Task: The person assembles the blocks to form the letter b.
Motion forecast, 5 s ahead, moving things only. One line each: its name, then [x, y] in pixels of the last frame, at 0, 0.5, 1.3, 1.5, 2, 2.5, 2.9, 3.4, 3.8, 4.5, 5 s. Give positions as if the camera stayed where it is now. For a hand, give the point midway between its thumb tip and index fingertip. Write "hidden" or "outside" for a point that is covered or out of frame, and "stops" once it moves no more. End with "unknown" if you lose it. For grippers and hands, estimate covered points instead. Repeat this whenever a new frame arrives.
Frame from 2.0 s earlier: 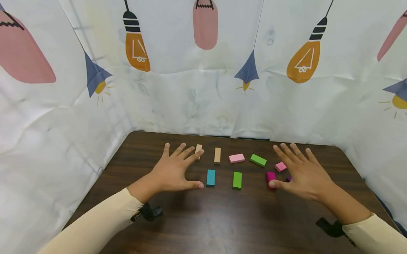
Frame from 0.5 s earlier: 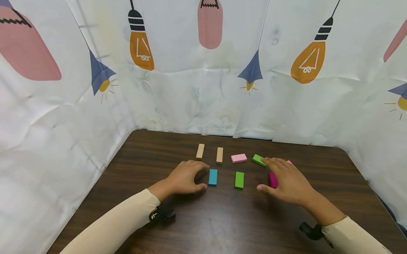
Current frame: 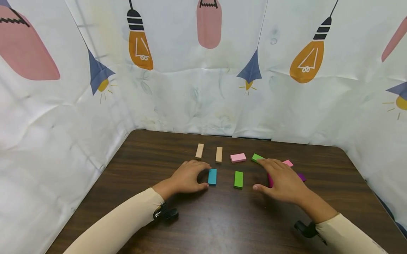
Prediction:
blue rectangular block: [212, 177] [212, 177] [212, 177] [212, 178] [211, 181] [215, 193] [216, 202] [215, 207] stops
left hand: [204, 178] [205, 178] [205, 179] [204, 179] [203, 184] [206, 196] [208, 205] [207, 211] stops

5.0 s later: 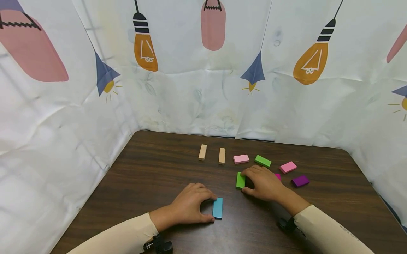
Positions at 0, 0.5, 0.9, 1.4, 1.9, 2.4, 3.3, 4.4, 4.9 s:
green rectangular block: [240, 181] [234, 180] [228, 182] [223, 185] [220, 188] stops
right hand: [236, 184] [230, 184] [224, 186] [218, 189] [215, 192] [215, 194] [215, 194] [221, 169] [219, 159]

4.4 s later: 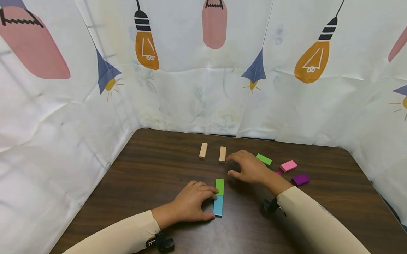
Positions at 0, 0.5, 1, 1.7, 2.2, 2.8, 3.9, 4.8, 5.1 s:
plain wooden block: [223, 155] [223, 155] [223, 155] [223, 155] [222, 157] [222, 165] [221, 170] stops
right hand: [222, 168] [220, 157] [218, 154] [218, 155] [216, 158] [217, 166] [215, 172] [218, 171] [217, 169]

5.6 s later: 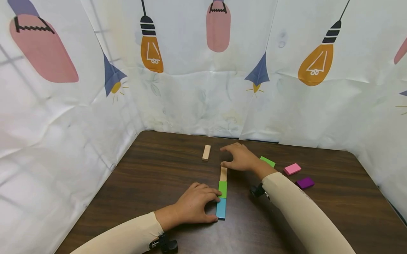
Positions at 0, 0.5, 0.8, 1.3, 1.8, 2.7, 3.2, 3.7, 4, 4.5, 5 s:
plain wooden block: [207, 152] [207, 152] [207, 152] [206, 153] [206, 153] [212, 150] [223, 153] [224, 155] stops
right hand: [215, 158] [209, 152] [205, 152] [201, 152] [199, 155] [206, 152] [217, 155] [218, 157] stops

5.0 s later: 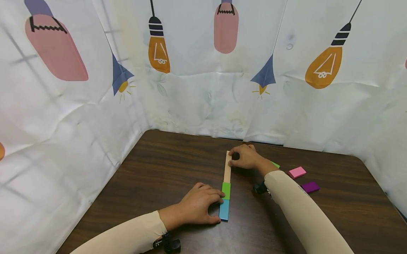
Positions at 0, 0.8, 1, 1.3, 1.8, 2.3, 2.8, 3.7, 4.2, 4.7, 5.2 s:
light pink rectangular block: [247, 161] [247, 161] [247, 161] [247, 161] [247, 162] [247, 162] [247, 164] [242, 172] [241, 174] [239, 175] [239, 176]
right hand: [223, 160] [235, 157] [239, 158] [241, 161] [241, 162] [241, 163] [241, 166] [235, 173] [234, 175] [232, 176] [232, 178]

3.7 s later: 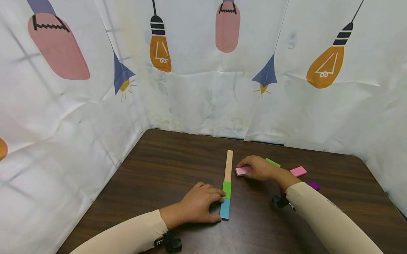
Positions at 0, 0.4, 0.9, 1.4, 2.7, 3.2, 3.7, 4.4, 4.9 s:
right hand: [236, 172] [234, 174] [233, 176] [232, 177] [252, 165] [263, 164] [265, 164] [264, 165] [264, 169]

